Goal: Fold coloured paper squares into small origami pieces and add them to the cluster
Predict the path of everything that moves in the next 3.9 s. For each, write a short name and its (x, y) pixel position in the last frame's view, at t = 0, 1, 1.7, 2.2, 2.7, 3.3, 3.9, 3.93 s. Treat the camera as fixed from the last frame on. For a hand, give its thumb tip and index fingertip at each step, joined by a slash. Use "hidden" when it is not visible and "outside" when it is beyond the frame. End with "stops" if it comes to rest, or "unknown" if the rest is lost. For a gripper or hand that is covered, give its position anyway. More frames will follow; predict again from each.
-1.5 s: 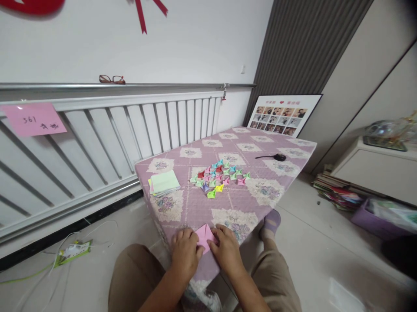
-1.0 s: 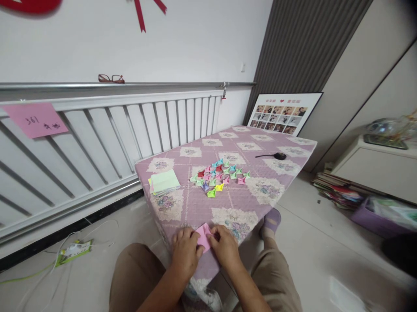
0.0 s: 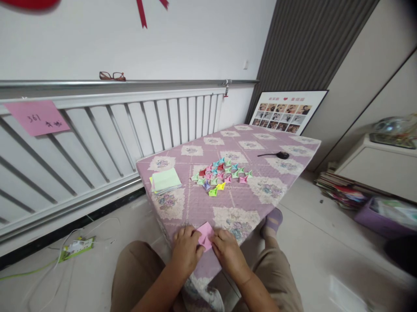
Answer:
left hand: (202, 247)/(202, 236) (206, 254)/(211, 247) (197, 255)/(208, 246) (197, 237)/(200, 233) (203, 241)/(201, 228) (199, 235)/(201, 233) (196, 232)/(198, 232) (196, 231)/(198, 232)
right hand: (212, 241)/(209, 241) (211, 248)/(205, 240) (212, 236)/(213, 238) (213, 238)/(216, 232) (213, 238)/(216, 232) (210, 237)/(211, 232) (205, 232)/(204, 235) (204, 232)/(204, 234)

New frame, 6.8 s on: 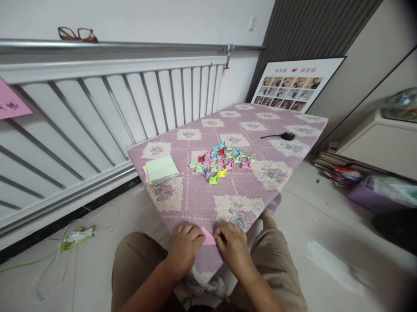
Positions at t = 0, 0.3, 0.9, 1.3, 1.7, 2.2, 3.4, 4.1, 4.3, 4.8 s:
pink folded origami paper: (207, 237) (205, 240) (198, 239) (198, 240) (201, 235) (206, 238) (201, 233) (202, 219) (203, 216) (205, 216)
left hand: (202, 242)/(206, 238) (202, 243)/(206, 238) (183, 252)/(194, 243) (181, 251)/(192, 241) (194, 255)/(204, 243) (198, 255)/(206, 243) (195, 240)/(199, 241) (198, 224)/(194, 215) (202, 221)/(198, 220) (202, 219)/(200, 221)
right hand: (217, 233)/(217, 235) (206, 229)/(203, 234) (201, 235)/(200, 231) (202, 235)/(201, 231) (204, 233)/(202, 229) (224, 231)/(220, 231) (206, 239)/(203, 238) (209, 221)/(207, 224) (210, 220)/(206, 222) (211, 218)/(208, 221)

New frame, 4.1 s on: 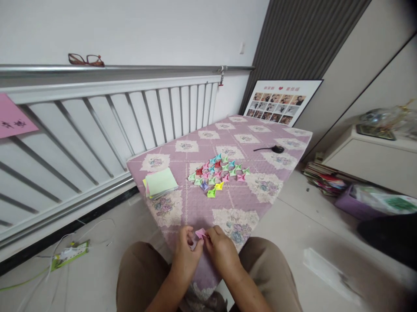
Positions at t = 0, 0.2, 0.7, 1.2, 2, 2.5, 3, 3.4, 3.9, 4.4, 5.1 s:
pink folded origami paper: (201, 234) (202, 232) (204, 231) (206, 234) (203, 238) (203, 236) (202, 240) (202, 243) (200, 246) (200, 246) (198, 252)
left hand: (198, 240)/(194, 230) (201, 236)/(198, 236) (201, 235)/(200, 237) (198, 240)/(203, 238) (195, 237)/(200, 236) (197, 236)/(201, 234) (194, 240)/(201, 238) (193, 245)/(201, 243) (192, 253)/(198, 246) (195, 261)/(201, 252) (193, 254)/(196, 234)
right hand: (208, 236)/(206, 240) (208, 235)/(205, 237) (210, 234)/(207, 236) (210, 236)/(207, 238) (211, 238)/(207, 236) (209, 237)/(206, 238) (210, 238)/(204, 234) (207, 243)/(205, 243) (206, 251)/(200, 242) (207, 248)/(202, 240) (204, 251)/(204, 253)

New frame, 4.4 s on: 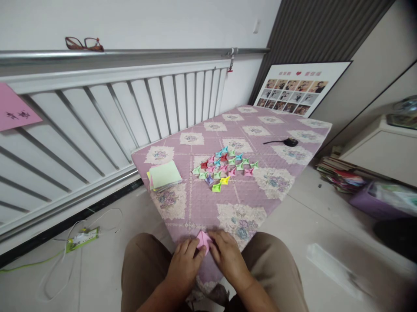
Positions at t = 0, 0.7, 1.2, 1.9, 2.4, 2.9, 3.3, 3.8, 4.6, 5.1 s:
pink folded origami paper: (203, 241) (202, 246) (202, 239) (199, 240) (206, 240) (203, 242) (201, 244) (200, 249) (200, 252) (201, 253)
left hand: (198, 255)/(205, 247) (197, 248)/(200, 228) (201, 243)/(204, 238) (198, 238)/(200, 235) (195, 240)/(198, 237) (202, 245)/(204, 252) (203, 247)/(206, 244) (201, 244)/(205, 247) (200, 247)/(205, 250) (201, 247)/(206, 252)
right hand: (211, 243)/(206, 235) (208, 246)/(208, 248) (209, 244)/(214, 250) (212, 241)/(208, 239) (211, 240)/(210, 236) (212, 243)/(212, 248) (213, 246)/(209, 251) (213, 248)/(209, 251) (213, 252)/(209, 252) (213, 255)/(206, 243)

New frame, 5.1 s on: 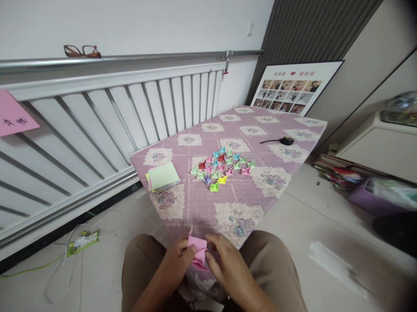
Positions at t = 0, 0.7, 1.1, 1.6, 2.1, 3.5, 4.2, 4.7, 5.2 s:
pink folded origami paper: (198, 250) (203, 242) (204, 241) (200, 235) (198, 240) (198, 253) (197, 245) (197, 244) (204, 238)
left hand: (198, 244)/(203, 249) (197, 260)/(200, 235) (198, 253)/(201, 244) (196, 242)/(196, 222) (199, 236)/(196, 218) (197, 244)/(205, 237) (198, 247)/(204, 229) (198, 248)/(204, 222) (196, 244)/(196, 227)
right hand: (210, 252)/(203, 241) (209, 239)/(206, 238) (208, 238)/(205, 237) (207, 239)/(206, 246) (206, 242)/(207, 237) (212, 257)/(211, 262) (207, 244)/(208, 251) (208, 245)/(209, 253) (213, 237)/(217, 248)

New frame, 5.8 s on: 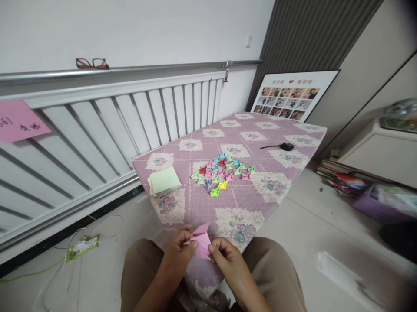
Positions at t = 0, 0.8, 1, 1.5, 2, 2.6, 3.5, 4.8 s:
pink folded origami paper: (202, 242) (205, 240) (204, 240) (205, 250) (203, 257) (206, 243) (203, 247) (201, 243)
left hand: (197, 242)/(195, 245) (202, 246)/(201, 243) (200, 245)/(201, 250) (203, 250)/(204, 257) (204, 245)/(203, 252) (205, 246)/(208, 251) (200, 253)/(200, 247) (198, 244)/(198, 239)
right hand: (209, 244)/(214, 256) (205, 250)/(208, 258) (207, 249)/(210, 254) (209, 249)/(206, 251) (205, 250)/(209, 259) (207, 245)/(208, 253) (209, 248)/(209, 252) (209, 241)/(206, 239)

